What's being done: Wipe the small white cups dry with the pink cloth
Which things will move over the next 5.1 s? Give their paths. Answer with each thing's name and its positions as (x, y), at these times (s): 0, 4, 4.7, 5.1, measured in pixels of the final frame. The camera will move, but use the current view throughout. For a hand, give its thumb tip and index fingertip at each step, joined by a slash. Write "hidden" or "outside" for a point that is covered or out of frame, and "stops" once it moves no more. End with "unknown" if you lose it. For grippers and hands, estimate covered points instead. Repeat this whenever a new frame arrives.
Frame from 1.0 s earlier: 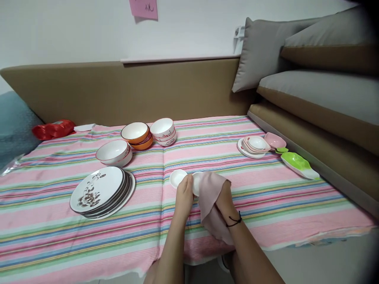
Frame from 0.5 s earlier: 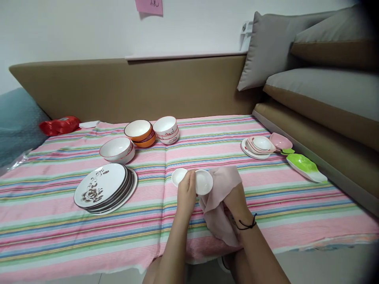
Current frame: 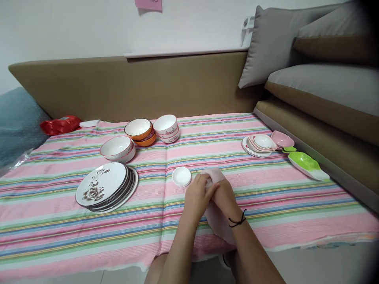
small white cup: (207, 184) (197, 185) (194, 168) (200, 169)
pink cloth: (218, 207) (217, 210) (204, 187) (209, 185)
left hand: (217, 183)/(213, 179) (192, 170)/(195, 179) (181, 158)/(192, 159) (191, 156)/(199, 160)
right hand: (204, 178)/(205, 183) (240, 151)/(236, 147) (198, 162)/(197, 165) (208, 162)/(207, 167)

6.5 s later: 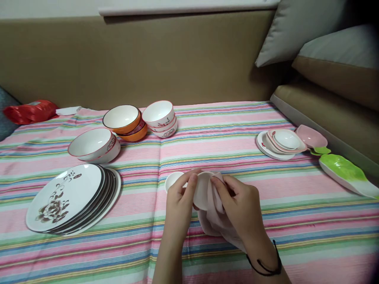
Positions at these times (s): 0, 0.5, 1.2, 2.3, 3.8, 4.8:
small white cup: (205, 190) (206, 186) (208, 180) (207, 185) (211, 182) (217, 182)
left hand: (195, 174)/(201, 172) (198, 175)/(202, 173) (204, 175)/(202, 171) (211, 187)/(211, 170) (214, 181)/(210, 172) (206, 177)/(213, 170)
right hand: (215, 180)/(224, 197) (217, 179)/(229, 198) (220, 176)/(221, 184) (215, 177)/(220, 187) (220, 176)/(223, 188) (214, 178)/(219, 175)

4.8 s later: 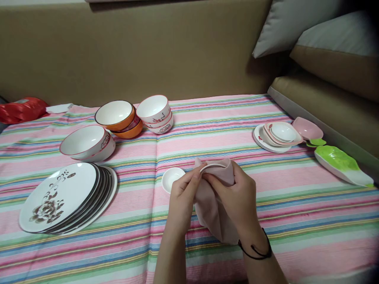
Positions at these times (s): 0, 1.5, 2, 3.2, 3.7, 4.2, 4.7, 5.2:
left hand: (201, 172)/(208, 165) (203, 172)/(205, 164) (207, 175)/(210, 167) (203, 174)/(205, 164) (208, 177)/(208, 167) (206, 176)/(206, 166) (211, 180)/(209, 169) (199, 173)/(199, 163)
right hand: (209, 173)/(215, 170) (212, 175)/(215, 164) (210, 174)/(216, 170) (212, 174)/(215, 165) (223, 163)/(222, 178) (213, 167)/(214, 168) (217, 164)/(214, 171) (211, 172)/(211, 171)

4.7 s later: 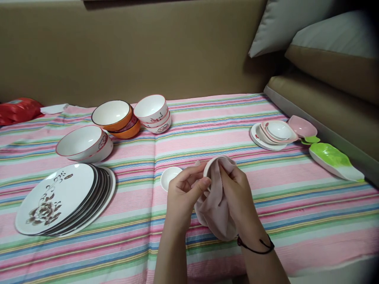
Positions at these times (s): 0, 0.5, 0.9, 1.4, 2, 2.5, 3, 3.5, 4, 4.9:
small white cup: (217, 172) (210, 171) (213, 172) (210, 171) (214, 171) (212, 172) (212, 173) (215, 174) (207, 173) (207, 169)
left hand: (209, 178)/(207, 167) (197, 171)/(198, 162) (204, 176)/(202, 164) (200, 173)/(197, 161) (206, 177)/(202, 164) (204, 173)/(201, 163) (204, 175)/(203, 166) (207, 177)/(207, 168) (203, 173)/(200, 160) (203, 171)/(200, 165)
right hand: (215, 162)/(212, 169) (209, 171)/(209, 170) (219, 161)/(217, 174) (210, 168)/(208, 170) (205, 170)/(209, 165) (219, 163)/(215, 169) (205, 174)/(206, 167) (213, 165)/(212, 171) (210, 168)/(209, 176) (217, 162)/(220, 179)

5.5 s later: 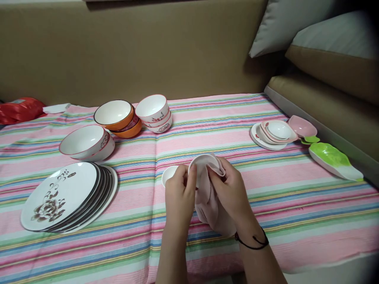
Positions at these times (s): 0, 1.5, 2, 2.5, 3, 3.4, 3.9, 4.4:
left hand: (195, 166)/(192, 184) (197, 170)/(200, 179) (197, 166)/(202, 173) (193, 166)/(198, 159) (202, 168)/(205, 162) (204, 170)/(202, 167) (199, 167)/(199, 164) (195, 166)/(204, 166)
right hand: (208, 165)/(207, 166) (214, 165)/(222, 153) (212, 165)/(210, 163) (207, 166)/(213, 179) (217, 162)/(217, 173) (212, 163)/(210, 160) (208, 166)/(211, 178) (209, 166)/(208, 175)

